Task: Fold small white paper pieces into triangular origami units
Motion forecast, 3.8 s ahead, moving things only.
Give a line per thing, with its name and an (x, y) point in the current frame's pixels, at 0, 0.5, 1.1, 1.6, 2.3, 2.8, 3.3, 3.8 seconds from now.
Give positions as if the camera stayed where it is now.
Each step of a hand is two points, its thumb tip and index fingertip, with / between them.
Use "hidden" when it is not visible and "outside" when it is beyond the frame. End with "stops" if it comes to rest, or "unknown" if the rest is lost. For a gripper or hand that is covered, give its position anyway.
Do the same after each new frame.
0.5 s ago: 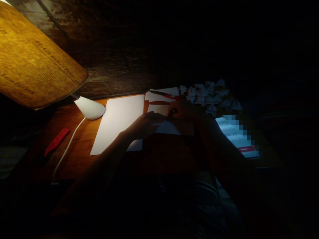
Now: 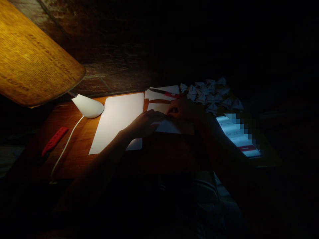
right hand: (168, 115)/(166, 115) (170, 115)/(166, 116) (172, 117)/(170, 117) (167, 114)/(170, 115) (169, 115)/(171, 116) (168, 116)/(171, 116) (168, 115)/(171, 114) (168, 116)/(172, 113)

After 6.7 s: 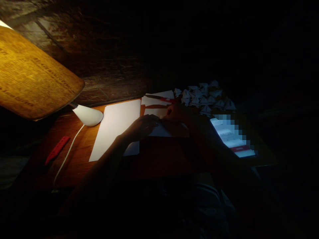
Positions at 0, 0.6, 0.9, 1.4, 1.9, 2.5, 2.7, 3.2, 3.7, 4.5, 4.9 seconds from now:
right hand: (162, 119)/(166, 117) (163, 118)/(164, 115) (165, 117)/(161, 116) (162, 115)/(161, 116) stops

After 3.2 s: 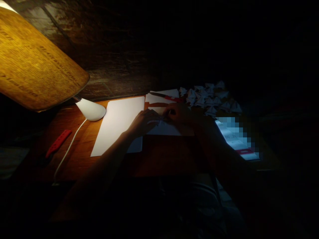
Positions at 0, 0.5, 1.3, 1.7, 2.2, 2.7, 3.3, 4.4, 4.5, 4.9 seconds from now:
right hand: (168, 117)/(162, 117) (166, 115)/(162, 116) (165, 116)/(162, 117) (165, 116)/(163, 116) (166, 115)/(164, 116) (166, 115)/(164, 116) (165, 115)/(164, 118) (165, 114)/(165, 116) (165, 113)/(165, 115) (164, 115)/(165, 111)

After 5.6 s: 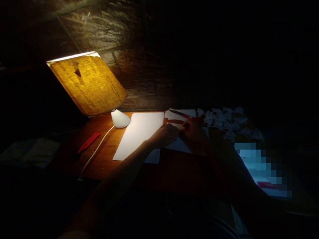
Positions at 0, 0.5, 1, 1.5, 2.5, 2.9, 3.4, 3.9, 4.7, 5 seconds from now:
small folded white paper: (179, 133) (180, 132) (180, 131) (180, 131) (174, 133) (173, 129) (177, 129) stops
left hand: (174, 138)/(178, 138) (175, 138)/(178, 139) (175, 138)/(178, 139) (175, 138)/(178, 139) (173, 137)/(177, 130) (175, 130)/(174, 128) (179, 129)/(175, 128) (179, 129)/(174, 129) (180, 133)/(172, 134) (179, 134)/(173, 131)
right hand: (182, 131)/(182, 127) (182, 131)/(182, 128) (182, 132)/(182, 127) (184, 130)/(183, 127) (180, 135)/(181, 132) (174, 132)/(176, 125) (176, 129)/(177, 131) (175, 129)/(177, 130) (176, 131)/(175, 132) (176, 131)/(175, 133)

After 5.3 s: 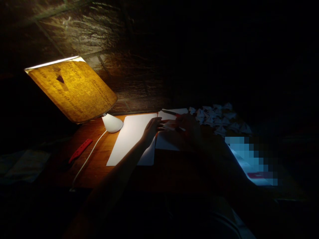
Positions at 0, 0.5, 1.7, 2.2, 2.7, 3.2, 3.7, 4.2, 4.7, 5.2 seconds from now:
small folded white paper: (167, 127) (164, 126) (169, 131) (171, 135) stops
left hand: (159, 120)/(162, 120) (166, 127)/(160, 122) (165, 130)/(168, 129) (168, 139)/(172, 139) (167, 138)/(170, 138) (167, 139)/(169, 138) (167, 139)/(170, 137) (166, 139)/(169, 138) (167, 139)/(172, 137) (167, 139)/(172, 138)
right hand: (172, 127)/(170, 129) (171, 124)/(168, 119) (174, 130)/(174, 128) (174, 131)/(176, 131) (174, 138)/(172, 137) (173, 134)/(172, 136) (172, 134)/(174, 135) (171, 132)/(173, 134) (174, 133)/(174, 134) (174, 134)/(175, 135)

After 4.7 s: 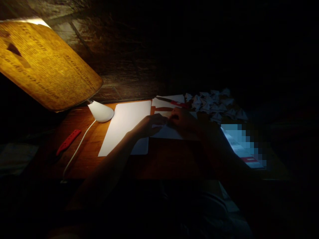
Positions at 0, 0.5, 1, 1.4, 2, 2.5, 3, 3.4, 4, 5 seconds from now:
right hand: (168, 121)/(168, 122) (169, 122)/(170, 123) (165, 121)/(171, 117) (165, 121)/(170, 118) (169, 121)/(169, 118) (168, 122)/(169, 118) (165, 121)/(169, 119) (165, 121)/(169, 119) (168, 120)/(170, 121) (179, 124)/(172, 125)

